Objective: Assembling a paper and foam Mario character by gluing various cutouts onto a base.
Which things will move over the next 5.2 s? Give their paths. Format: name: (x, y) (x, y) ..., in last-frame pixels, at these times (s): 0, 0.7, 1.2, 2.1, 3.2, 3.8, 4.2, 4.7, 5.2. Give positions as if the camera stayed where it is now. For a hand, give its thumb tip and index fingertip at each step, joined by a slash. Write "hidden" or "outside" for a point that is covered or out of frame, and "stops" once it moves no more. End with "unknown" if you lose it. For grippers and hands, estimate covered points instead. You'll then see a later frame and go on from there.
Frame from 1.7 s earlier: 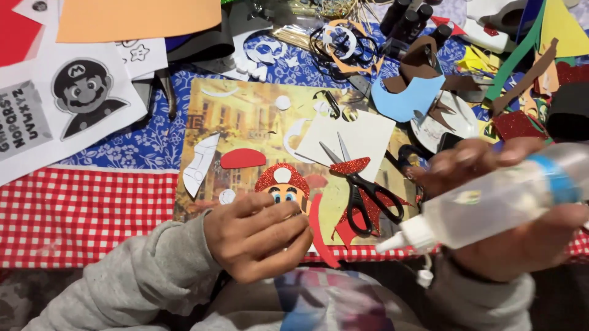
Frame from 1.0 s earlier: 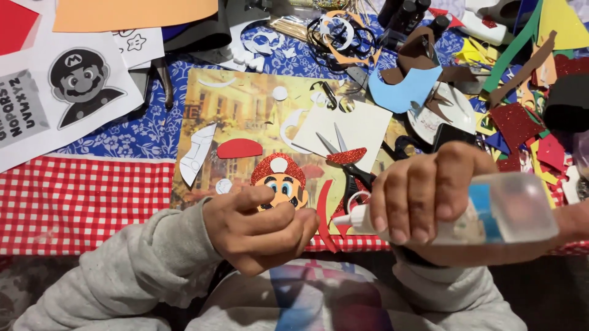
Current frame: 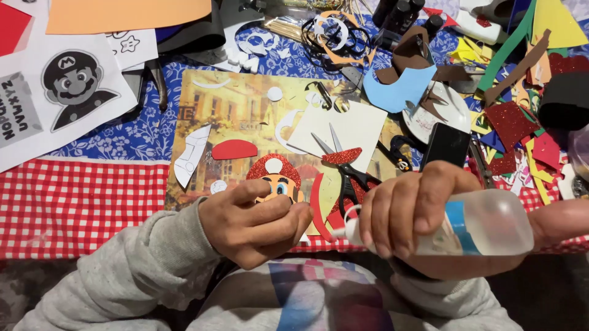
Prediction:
clear glue bottle with blue label: (446, 225) (431, 194) (426, 219) (420, 205) (416, 231) (442, 207) (438, 218) (425, 203) (423, 229)
curved red glitter foam strip: (317, 209) (308, 199) stops
left hand: (298, 211)/(306, 207) (289, 199)/(298, 199) (291, 201)/(299, 197) (293, 203)/(299, 199) stops
right hand: (490, 215)/(428, 227) (435, 227)/(419, 161) (413, 258)/(402, 207) (410, 251)/(392, 183) (393, 261)/(391, 216) (443, 249)/(423, 175) (467, 213)/(413, 226) (451, 187)/(400, 204) (440, 225)/(404, 234)

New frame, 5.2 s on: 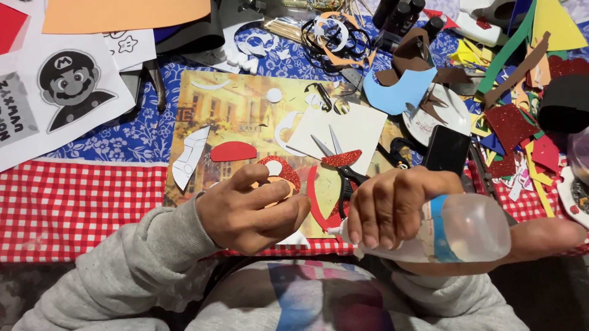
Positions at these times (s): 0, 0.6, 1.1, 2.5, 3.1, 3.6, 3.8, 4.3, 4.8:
clear glue bottle with blue label: (428, 230) (430, 222) (415, 223) (420, 235) (420, 215) (399, 183) (396, 171) (390, 164) (404, 193)
curved red glitter foam strip: (312, 200) (313, 199) (315, 202) (318, 210) (318, 217) (320, 222) (320, 224) (319, 221) (317, 216)
left hand: (296, 207)/(300, 202) (297, 208)/(299, 203) (298, 212)/(303, 205) (299, 222)/(305, 215) (297, 233)/(306, 223) (296, 238)/(305, 227) (295, 242)/(306, 228) (290, 241)/(302, 228) (296, 231)/(303, 226)
right hand: (446, 226)/(408, 235) (449, 223)/(397, 221) (432, 217)/(393, 226) (453, 225)/(394, 231) (439, 198)/(394, 211) (543, 168)/(379, 182) (529, 152)/(380, 161) (511, 148)/(368, 163) (541, 176)/(386, 196)

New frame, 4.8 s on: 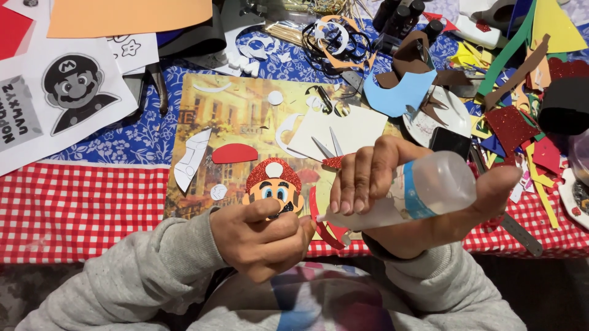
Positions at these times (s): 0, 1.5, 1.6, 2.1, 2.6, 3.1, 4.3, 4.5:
clear glue bottle with blue label: (401, 195) (405, 183) (404, 169) (379, 31) (327, 18) (320, 24) (304, 44) (304, 44)
curved red glitter foam strip: (316, 219) (285, 196) (280, 190) (269, 167) (268, 149) (271, 146) (295, 177) (297, 180)
left hand: (295, 234)/(302, 229) (270, 211)/(275, 203) (271, 204)/(265, 200) (261, 176)/(260, 174) (263, 152)/(259, 150) (263, 150)/(258, 148) (284, 179)/(282, 179) (288, 185)/(285, 183)
right hand: (535, 176)/(383, 198) (470, 147)/(398, 174) (442, 123)/(393, 145) (338, 72)/(344, 74) (308, 48)/(314, 44) (301, 63)/(303, 63) (325, 188)/(332, 178) (322, 182)/(325, 174)

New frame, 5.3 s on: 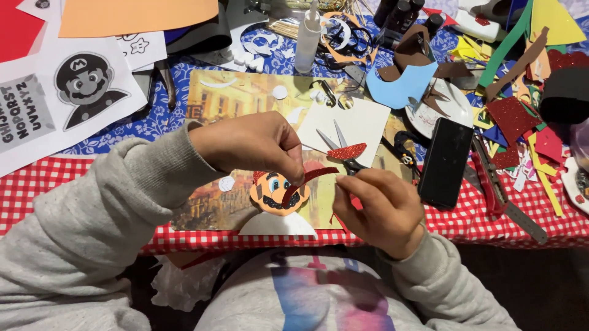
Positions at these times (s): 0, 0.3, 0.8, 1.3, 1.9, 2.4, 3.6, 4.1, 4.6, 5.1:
curved red glitter foam strip: (307, 177) (311, 180) (310, 182) (308, 179) (312, 182) (312, 183) (307, 189) (281, 175) (286, 183) (286, 186)
left hand: (295, 181)/(289, 180) (299, 185)/(291, 183) (301, 186)/(292, 184) (297, 185)/(288, 185) (314, 180)/(296, 187) (309, 185)/(292, 188) (298, 193)/(287, 194) (277, 176)/(274, 167) (282, 180)/(284, 173) (283, 185)/(286, 180)
right hand: (342, 185)/(347, 175) (333, 180)/(340, 171) (327, 178)/(335, 172) (345, 166)/(353, 163) (334, 181)/(334, 182) (333, 179)/(335, 183) (361, 164)/(357, 176) (381, 171)/(380, 182) (328, 190)/(333, 195) (310, 182)/(315, 186)

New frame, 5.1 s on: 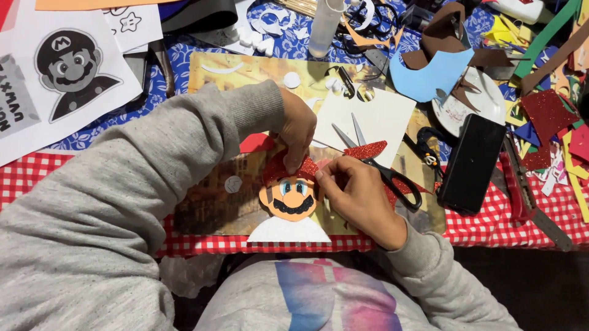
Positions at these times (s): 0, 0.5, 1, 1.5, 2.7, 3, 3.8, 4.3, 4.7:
left hand: (287, 172)/(291, 165) (288, 173)/(291, 165) (286, 173)/(289, 163) (287, 173)/(286, 163) (281, 205)/(265, 177) (282, 206)/(268, 179) (309, 216)/(302, 183) (313, 215)/(304, 180) (315, 221)/(297, 174)
right hand: (320, 173)/(324, 176) (316, 176)/(320, 177) (313, 175)/(319, 178) (314, 175)/(322, 179) (334, 189)/(327, 172) (328, 195)/(322, 171) (326, 197)/(320, 171) (315, 185)/(319, 167) (316, 185)/(318, 173)

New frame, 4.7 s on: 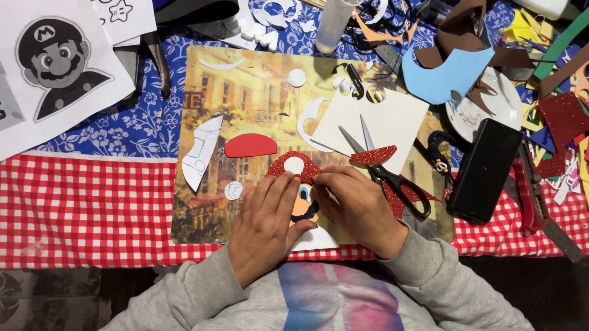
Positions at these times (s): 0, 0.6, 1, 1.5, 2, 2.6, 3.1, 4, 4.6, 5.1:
right hand: (315, 192)/(318, 180) (315, 193)/(317, 180) (314, 192)/(318, 177) (313, 191)/(318, 177) (314, 190)/(318, 177) (325, 192)/(320, 188) (322, 194)/(321, 188) (321, 181)/(323, 171) (320, 195)/(316, 186) (319, 196)/(311, 188)

